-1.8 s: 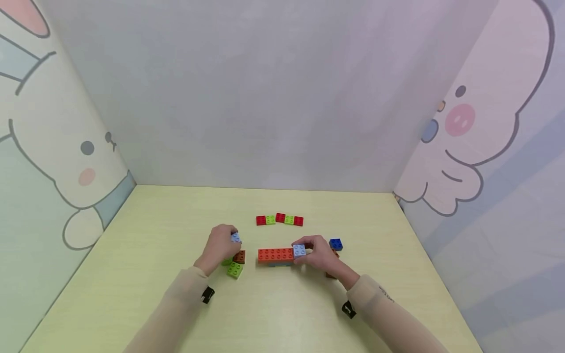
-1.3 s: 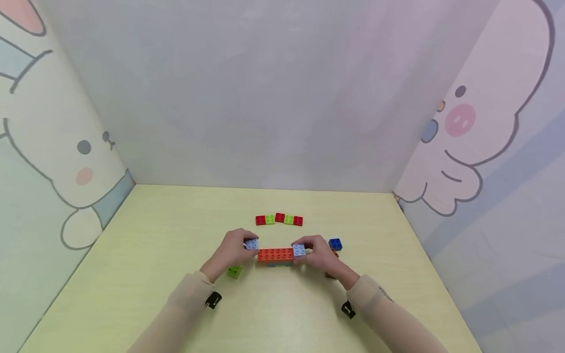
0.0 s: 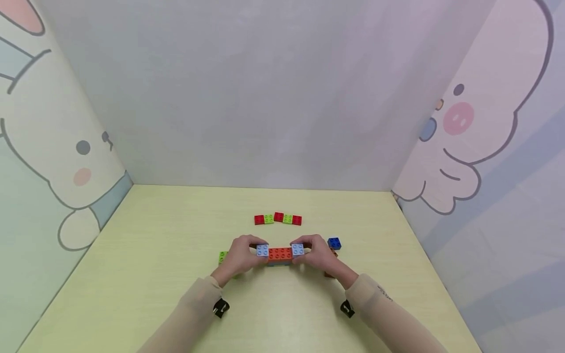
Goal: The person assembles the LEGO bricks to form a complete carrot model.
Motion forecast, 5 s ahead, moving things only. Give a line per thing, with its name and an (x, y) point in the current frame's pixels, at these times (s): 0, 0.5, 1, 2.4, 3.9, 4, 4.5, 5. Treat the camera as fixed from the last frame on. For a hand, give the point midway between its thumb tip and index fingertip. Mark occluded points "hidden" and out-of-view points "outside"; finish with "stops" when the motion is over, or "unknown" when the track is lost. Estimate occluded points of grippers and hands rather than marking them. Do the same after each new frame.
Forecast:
lime green square brick: (222, 258) (222, 258) (222, 258) (222, 258) (223, 258) (222, 258) (234, 244) (268, 240)
left hand: (267, 255) (267, 256) (267, 257) (265, 256) (223, 263) (222, 262) (236, 246) (272, 245)

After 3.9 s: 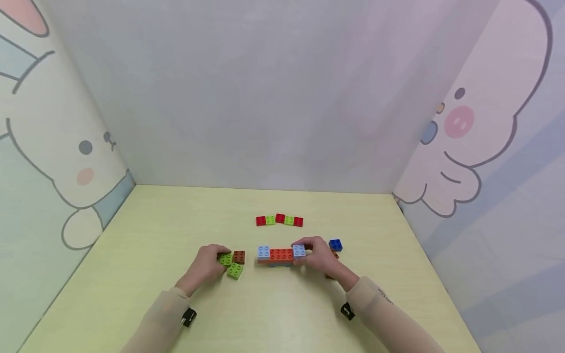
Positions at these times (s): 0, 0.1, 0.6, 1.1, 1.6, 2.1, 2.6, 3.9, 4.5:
lime green square brick: (225, 259) (224, 259) (236, 244) (270, 241) (275, 250) stops
left hand: (225, 264) (224, 262) (237, 247) (273, 246) (279, 253) (279, 256) stops
right hand: (292, 257) (292, 258) (292, 257) (292, 258) (292, 257) (292, 258) (292, 258) (292, 258) (309, 256)

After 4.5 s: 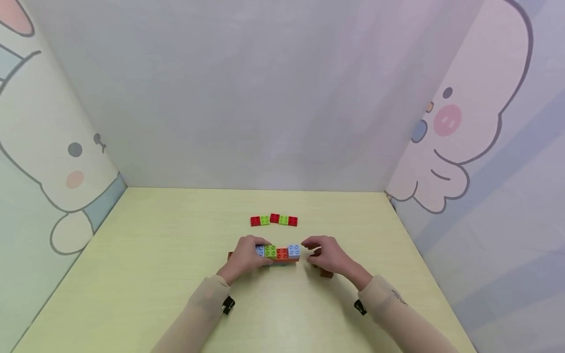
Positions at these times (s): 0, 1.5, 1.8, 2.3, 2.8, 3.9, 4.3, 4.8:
brown square brick: hidden (323, 247) (313, 241) (290, 240) (283, 246) stops
right hand: (304, 255) (320, 251) (311, 245) (286, 243) (278, 251) (279, 257) stops

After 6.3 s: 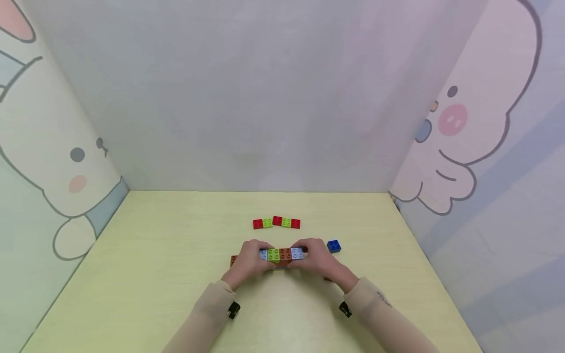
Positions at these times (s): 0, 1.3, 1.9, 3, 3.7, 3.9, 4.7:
dark blue square brick: (334, 246) (333, 246) (320, 239) (292, 247) stops
right hand: (288, 262) (332, 250) (316, 243) (285, 251) stops

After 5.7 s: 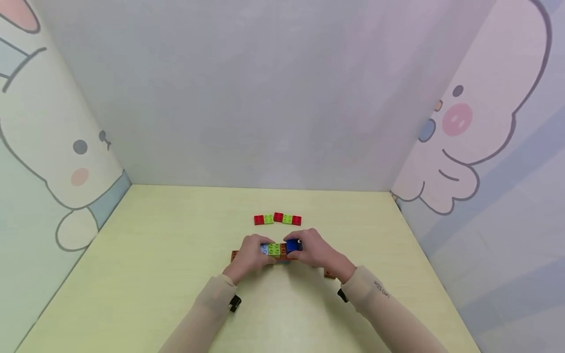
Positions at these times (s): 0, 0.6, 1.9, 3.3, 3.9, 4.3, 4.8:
brown square brick: (234, 255) (234, 255) (234, 255) (245, 243) (264, 244) stops
left hand: (276, 258) (276, 257) (245, 259) (251, 246) (272, 247) stops

